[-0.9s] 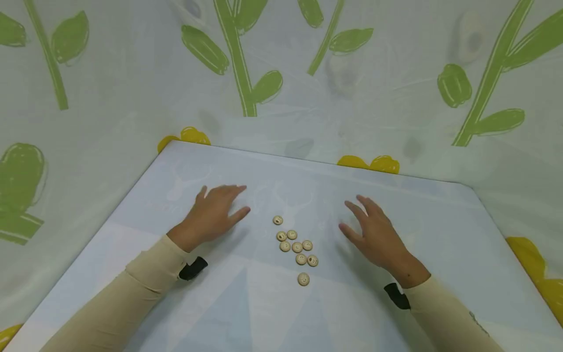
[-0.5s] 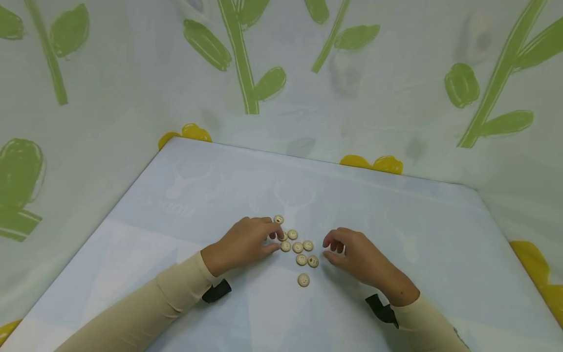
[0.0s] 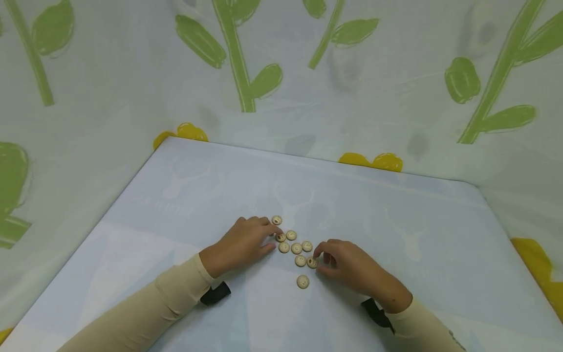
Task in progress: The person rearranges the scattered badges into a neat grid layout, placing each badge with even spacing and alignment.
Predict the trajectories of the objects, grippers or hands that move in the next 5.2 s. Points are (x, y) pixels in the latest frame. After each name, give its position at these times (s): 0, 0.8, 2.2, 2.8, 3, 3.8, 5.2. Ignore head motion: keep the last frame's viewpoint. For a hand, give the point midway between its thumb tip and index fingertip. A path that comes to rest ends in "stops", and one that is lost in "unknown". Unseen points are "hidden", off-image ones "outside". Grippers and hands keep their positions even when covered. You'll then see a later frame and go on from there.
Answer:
round wooden badge with dark mark: (312, 263) (314, 263) (317, 263) (328, 243) (330, 234) (337, 230) (331, 234)
right hand: (314, 268) (311, 269) (314, 267) (326, 248) (328, 239) (335, 234) (331, 238)

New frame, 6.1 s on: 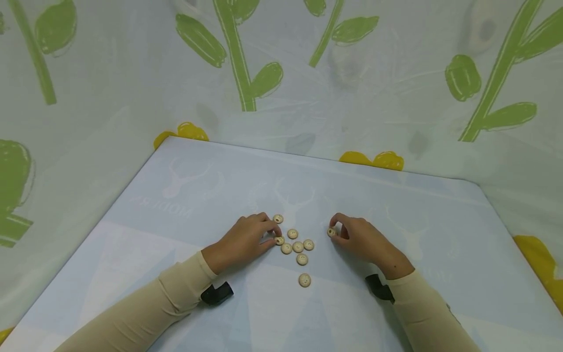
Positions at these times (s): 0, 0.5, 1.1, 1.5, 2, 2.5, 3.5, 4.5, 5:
round wooden badge: (308, 244) (308, 244) (308, 244) (308, 244) (311, 246) (311, 246) (310, 247) (313, 248) (323, 242)
right hand: (330, 235) (324, 236) (309, 250) (307, 251) (309, 252) (309, 251) (309, 252) (312, 251) (323, 247)

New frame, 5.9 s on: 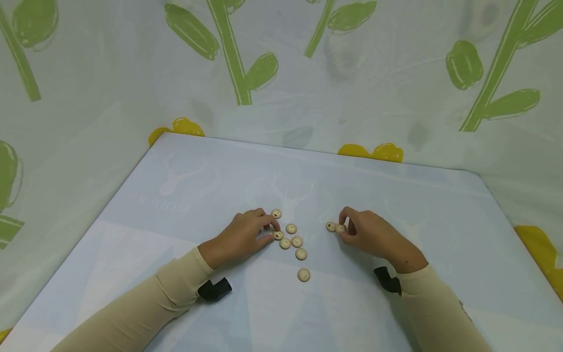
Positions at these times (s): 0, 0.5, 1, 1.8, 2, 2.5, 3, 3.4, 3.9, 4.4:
right hand: (339, 232) (343, 232) (343, 232) (344, 232) (344, 232) (343, 232) (341, 228) (331, 230) (315, 247) (304, 263)

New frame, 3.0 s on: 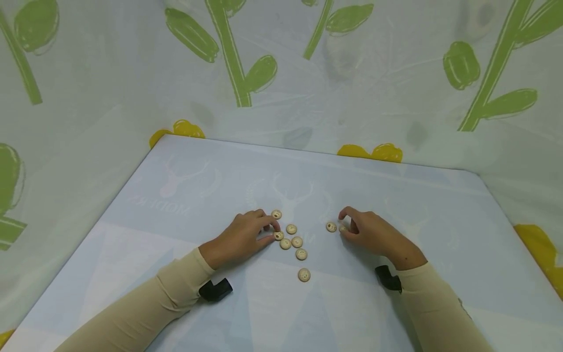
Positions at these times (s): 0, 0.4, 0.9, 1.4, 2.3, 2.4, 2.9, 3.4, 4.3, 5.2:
round wooden badge: (304, 275) (304, 275) (304, 275) (304, 275) (302, 277) (302, 277) (303, 278) (302, 277) (311, 264) (331, 242)
right hand: (341, 228) (331, 229) (315, 247) (304, 263) (297, 279) (298, 279) (300, 280) (302, 281) (307, 267) (331, 246)

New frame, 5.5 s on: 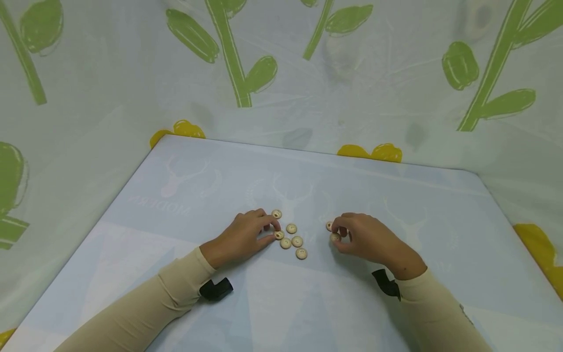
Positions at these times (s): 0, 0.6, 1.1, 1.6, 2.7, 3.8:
round wooden badge: (335, 238) (345, 233) (352, 231) (354, 231) stops
right hand: (334, 242) (344, 236) (351, 234) (354, 234) (356, 234) (353, 230)

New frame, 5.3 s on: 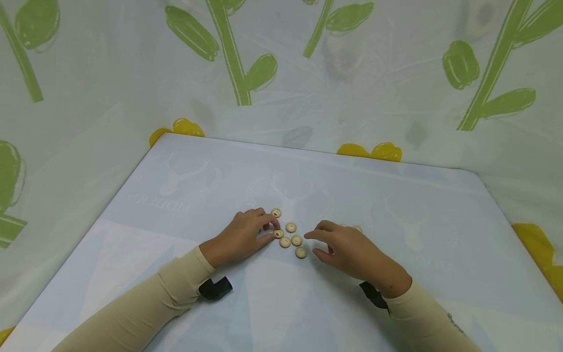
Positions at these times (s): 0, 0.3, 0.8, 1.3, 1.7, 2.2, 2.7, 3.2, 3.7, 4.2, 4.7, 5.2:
round wooden badge: (301, 252) (301, 252) (300, 253) (300, 254) (303, 255) (307, 258) (308, 259) (312, 262) (318, 254) (323, 248) (327, 242) (329, 241)
right hand: (309, 247) (302, 256) (301, 262) (300, 263) (302, 260) (305, 262) (307, 262) (311, 264) (317, 255) (322, 249) (326, 244) (327, 244)

